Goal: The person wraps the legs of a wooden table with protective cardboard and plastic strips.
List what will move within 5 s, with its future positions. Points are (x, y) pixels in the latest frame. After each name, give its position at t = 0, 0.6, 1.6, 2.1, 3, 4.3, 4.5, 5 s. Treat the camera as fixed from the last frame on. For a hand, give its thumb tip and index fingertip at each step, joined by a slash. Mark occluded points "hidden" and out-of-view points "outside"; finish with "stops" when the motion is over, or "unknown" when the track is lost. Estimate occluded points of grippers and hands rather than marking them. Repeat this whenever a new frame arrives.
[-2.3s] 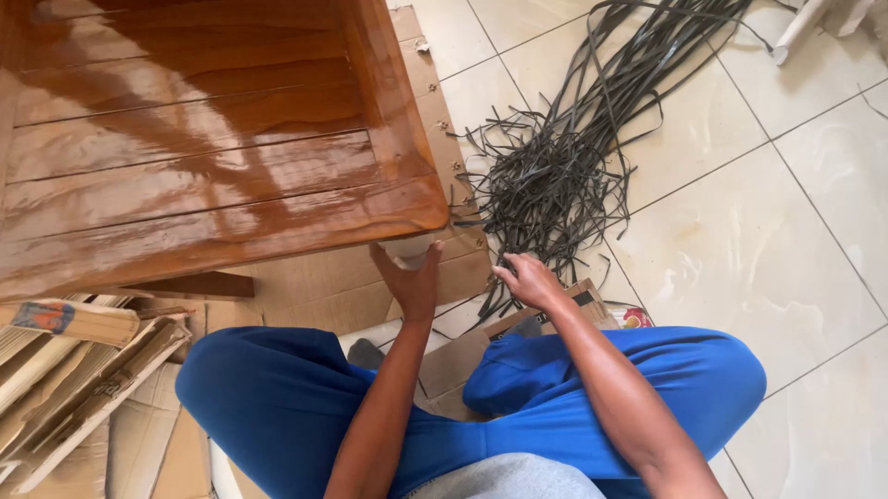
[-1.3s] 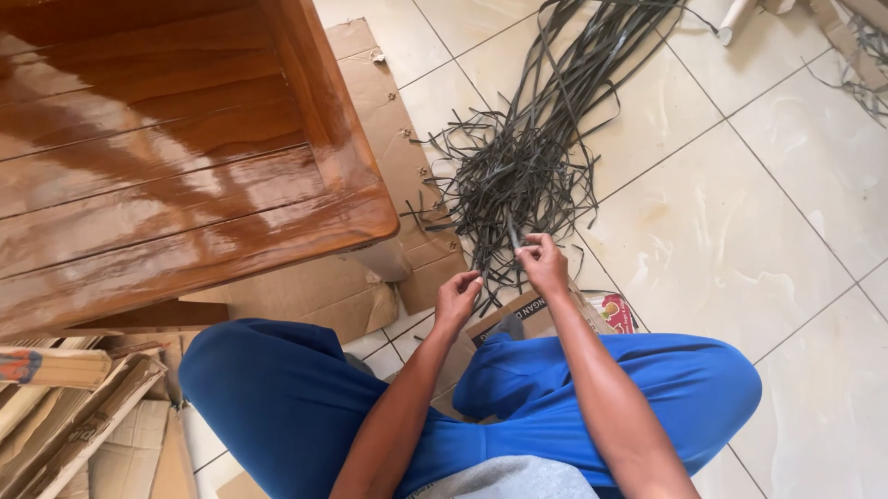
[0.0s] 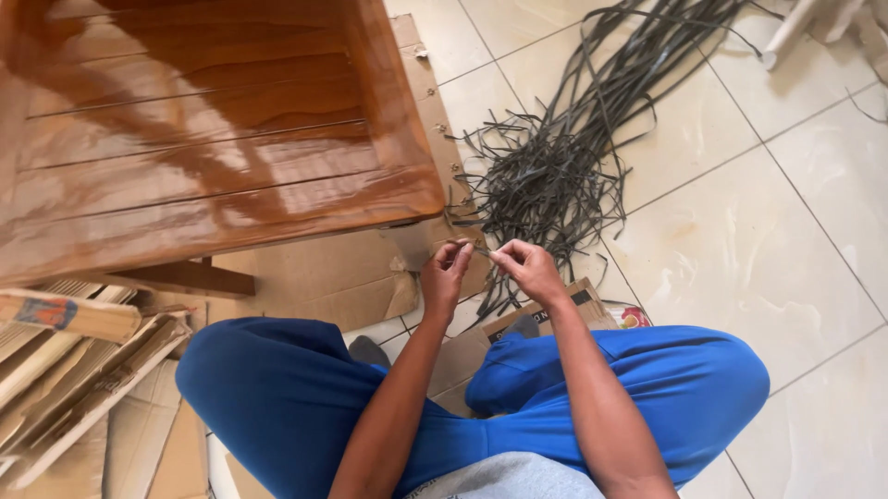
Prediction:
short black plastic strip: (480, 251) (436, 235) (419, 231) (414, 234) (412, 238) (413, 255) stops
left hand: (467, 248)/(470, 245) (431, 253)/(382, 230) (374, 221)/(382, 215) (369, 230)/(371, 224) (406, 266)/(405, 262) (410, 273)/(390, 256) (419, 264)/(418, 257) (424, 268)/(427, 267)
right hand: (495, 255)/(497, 262) (444, 228)/(450, 228) (400, 240)/(406, 214) (400, 241)/(413, 217) (428, 239)/(428, 233) (425, 251)/(425, 250) (428, 250)/(427, 253) (432, 258)/(420, 247)

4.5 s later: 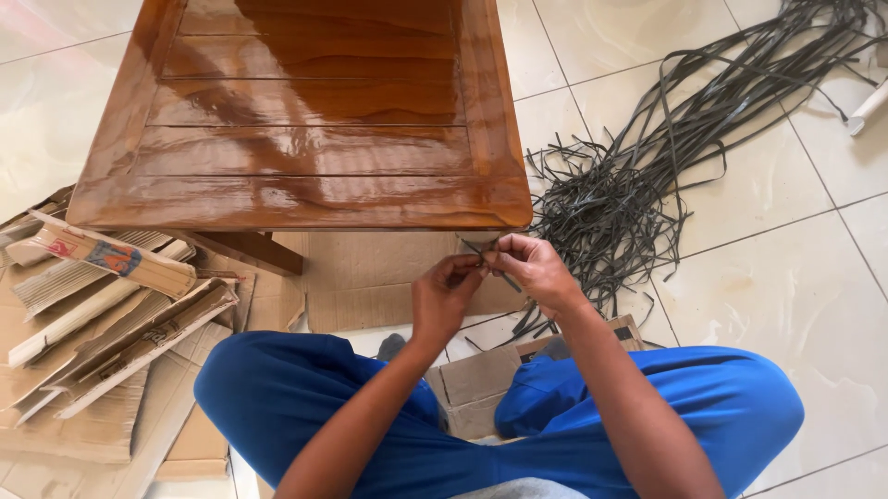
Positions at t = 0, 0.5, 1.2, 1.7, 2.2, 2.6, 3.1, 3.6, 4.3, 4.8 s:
left hand: (482, 269)/(479, 262) (483, 273)/(485, 273) (457, 253)/(476, 255) (477, 262)/(476, 261) (481, 271)/(478, 265) (481, 273)/(476, 269) (476, 278)/(475, 274) (472, 279)/(481, 245) (479, 270)/(479, 267) (486, 267)/(485, 250)
right hand: (490, 255)/(487, 259) (498, 264)/(487, 252) (501, 261)/(496, 252) (496, 258)/(497, 248) (501, 265)/(498, 255) (505, 245)/(509, 235) (504, 229)/(513, 219) (504, 251)/(504, 245) (495, 261)/(489, 253) (491, 261)/(492, 249)

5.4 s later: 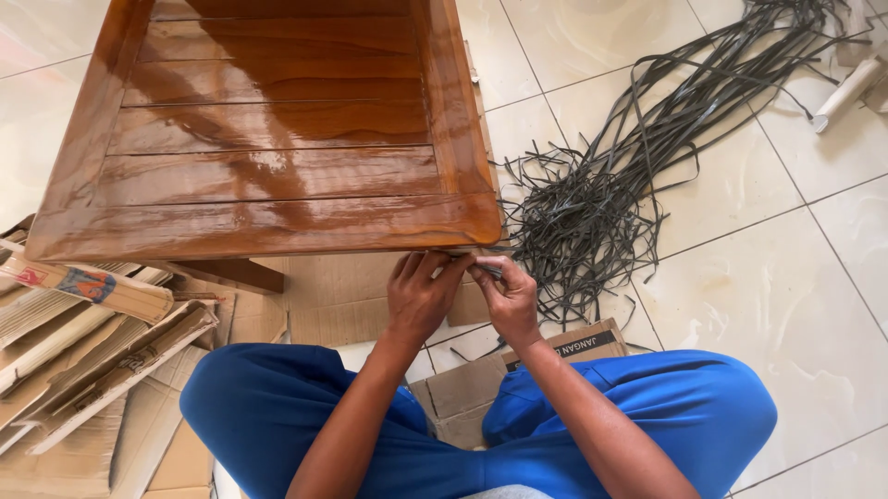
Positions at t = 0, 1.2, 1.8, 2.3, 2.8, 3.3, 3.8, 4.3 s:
left hand: (459, 269)/(470, 254) (461, 266)/(465, 254) (458, 264)/(453, 260) (457, 267)/(454, 262) (459, 259)/(458, 257) (458, 257)/(456, 254) (465, 254)/(457, 257) (458, 259)/(453, 261)

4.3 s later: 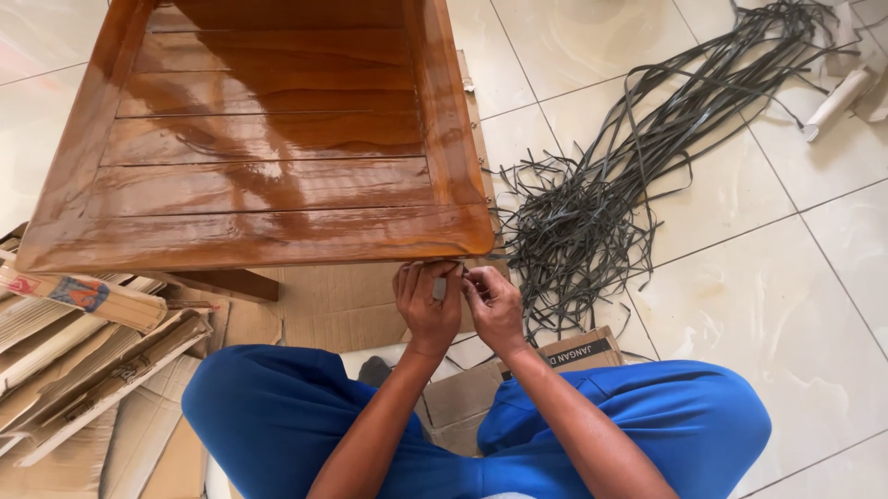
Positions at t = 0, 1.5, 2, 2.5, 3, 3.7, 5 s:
short black plastic strip: hidden hidden hidden (519, 293) (508, 299) (498, 262) (439, 268)
left hand: (455, 267)/(449, 270) (496, 332)/(490, 318) (494, 341)/(491, 331) (501, 307)/(500, 301) (506, 294)/(509, 297) (456, 299)/(450, 297) (405, 272)/(410, 277)
right hand: (465, 281)/(468, 279) (535, 313)/(545, 296) (532, 306)/(530, 293) (526, 301)/(521, 286) (514, 315)/(519, 309) (528, 265)/(526, 268) (471, 263)/(472, 259)

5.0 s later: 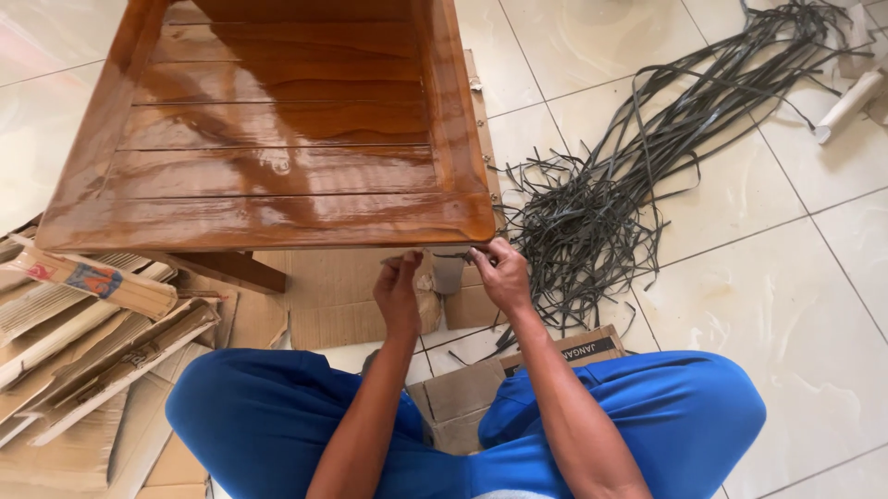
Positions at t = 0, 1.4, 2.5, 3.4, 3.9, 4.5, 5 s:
short black plastic strip: (441, 255) (454, 283) (459, 283) (459, 279) stops
left hand: (407, 259)/(413, 263) (473, 307)/(467, 296) (457, 288)/(454, 282) (464, 292)/(463, 286) (459, 284)/(455, 289) stops
right hand: (473, 251)/(474, 247) (458, 280)/(460, 281) (466, 279)/(465, 279) (473, 284)/(470, 278) (474, 289)/(469, 280) (469, 283)/(468, 275) (469, 278)/(471, 270)

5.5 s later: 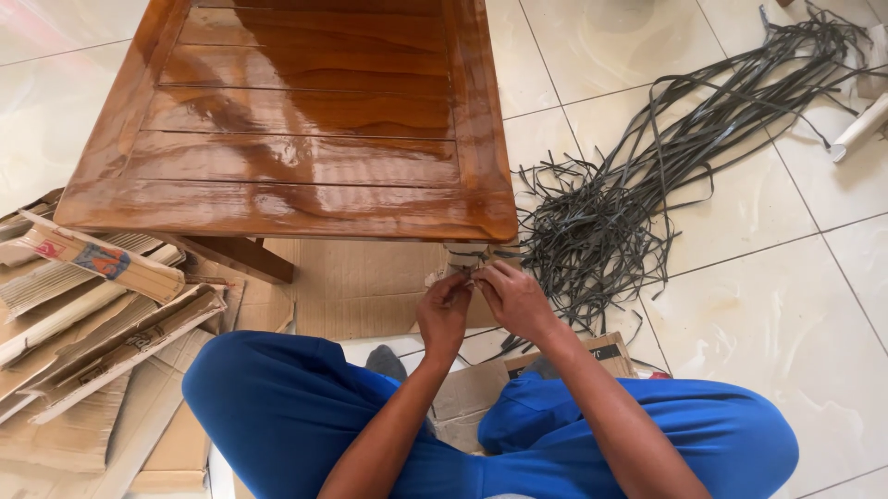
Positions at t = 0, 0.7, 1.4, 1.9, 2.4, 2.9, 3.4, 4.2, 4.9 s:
left hand: (466, 288)/(463, 277) (464, 288)/(462, 286) (471, 289)/(471, 282) (480, 289)/(481, 282) (484, 295)/(486, 286) (485, 291)/(487, 292) (470, 274)/(474, 275) stops
right hand: (482, 284)/(477, 276) (489, 262)/(494, 258) (492, 272)/(495, 268) (486, 299)/(486, 296) (485, 272)/(491, 271) (491, 281)/(485, 272) stops

